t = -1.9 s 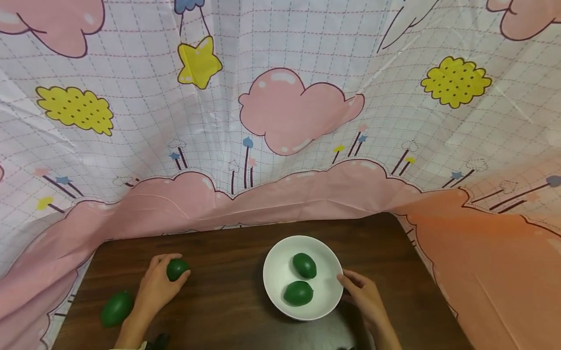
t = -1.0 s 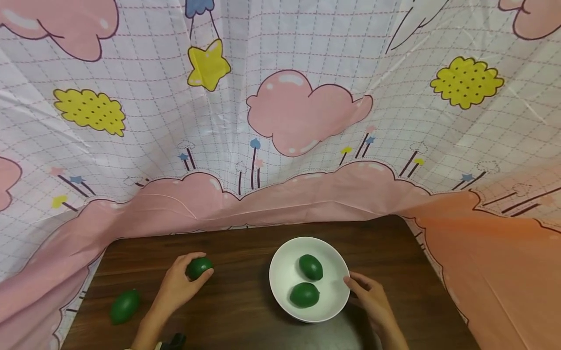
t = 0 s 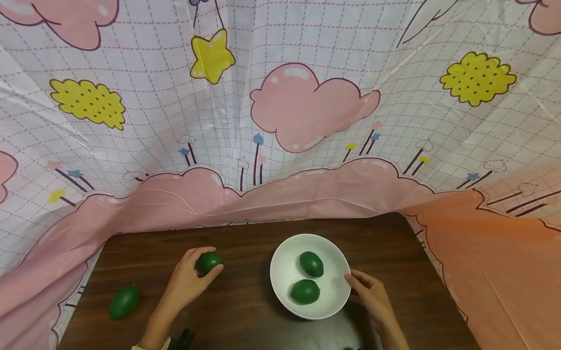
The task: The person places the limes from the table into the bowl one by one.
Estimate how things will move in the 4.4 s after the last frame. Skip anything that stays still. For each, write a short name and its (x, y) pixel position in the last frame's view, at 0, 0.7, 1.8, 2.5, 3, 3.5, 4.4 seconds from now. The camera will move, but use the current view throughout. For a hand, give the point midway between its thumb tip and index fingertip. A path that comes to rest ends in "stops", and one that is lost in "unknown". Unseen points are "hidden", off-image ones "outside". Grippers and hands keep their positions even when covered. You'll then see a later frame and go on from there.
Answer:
green lime: (209, 263) (218, 263) (227, 261) (239, 261) (244, 260) (251, 260) (262, 256)
left hand: (225, 257) (233, 257) (243, 256) (254, 256) (261, 255) (267, 255) (278, 253)

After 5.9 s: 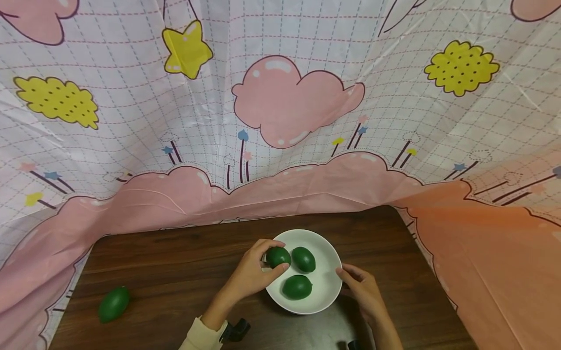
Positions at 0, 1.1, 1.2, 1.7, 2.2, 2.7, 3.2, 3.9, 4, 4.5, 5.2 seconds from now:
green lime: (278, 258) (284, 262) (284, 262) (286, 266) stops
left hand: (291, 254) (298, 260) (299, 261) (299, 260) (284, 255) (257, 253) (219, 258) (182, 261) (178, 263) (173, 269) (163, 269)

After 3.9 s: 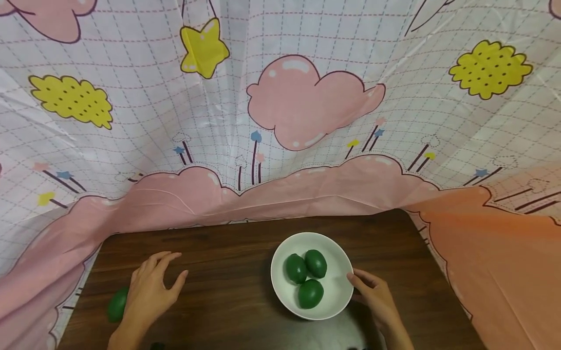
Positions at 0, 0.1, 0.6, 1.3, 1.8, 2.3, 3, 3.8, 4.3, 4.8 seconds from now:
green lime: (118, 305) (118, 305) (118, 305) (118, 305) (118, 305) (118, 305) (118, 305) (130, 302) (132, 300) (139, 293)
left hand: (191, 262) (187, 264) (182, 269) (171, 269) (165, 272) (155, 278) (150, 285) (140, 294) (142, 293) (149, 285)

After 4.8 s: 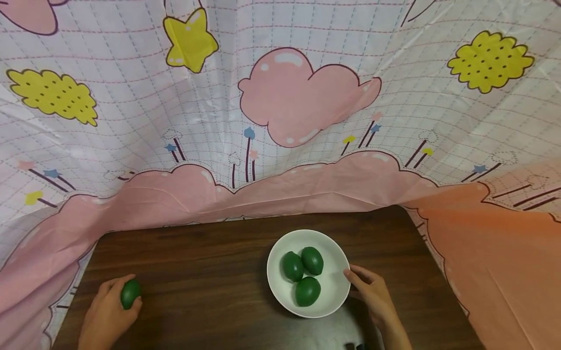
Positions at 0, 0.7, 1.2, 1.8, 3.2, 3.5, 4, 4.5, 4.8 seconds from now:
green lime: (129, 295) (137, 289) (142, 287) (145, 286) (173, 280) (181, 278) (188, 278) (199, 276) (202, 274)
left hand: (144, 283) (152, 278) (158, 275) (163, 275) (190, 272) (196, 270) (203, 269) (213, 269) (217, 267)

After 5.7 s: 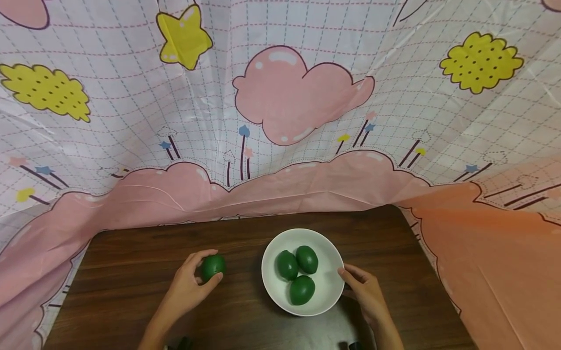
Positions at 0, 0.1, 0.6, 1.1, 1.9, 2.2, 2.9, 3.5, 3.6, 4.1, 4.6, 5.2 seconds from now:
green lime: (212, 269) (213, 267) (220, 264) (229, 262) (247, 261) (252, 263) (262, 263) (267, 264) (269, 263) (275, 267) (279, 270) (279, 278)
left hand: (226, 262) (227, 261) (233, 259) (244, 256) (261, 257) (265, 258) (274, 259) (281, 259) (283, 259) (288, 263) (292, 265) (296, 266)

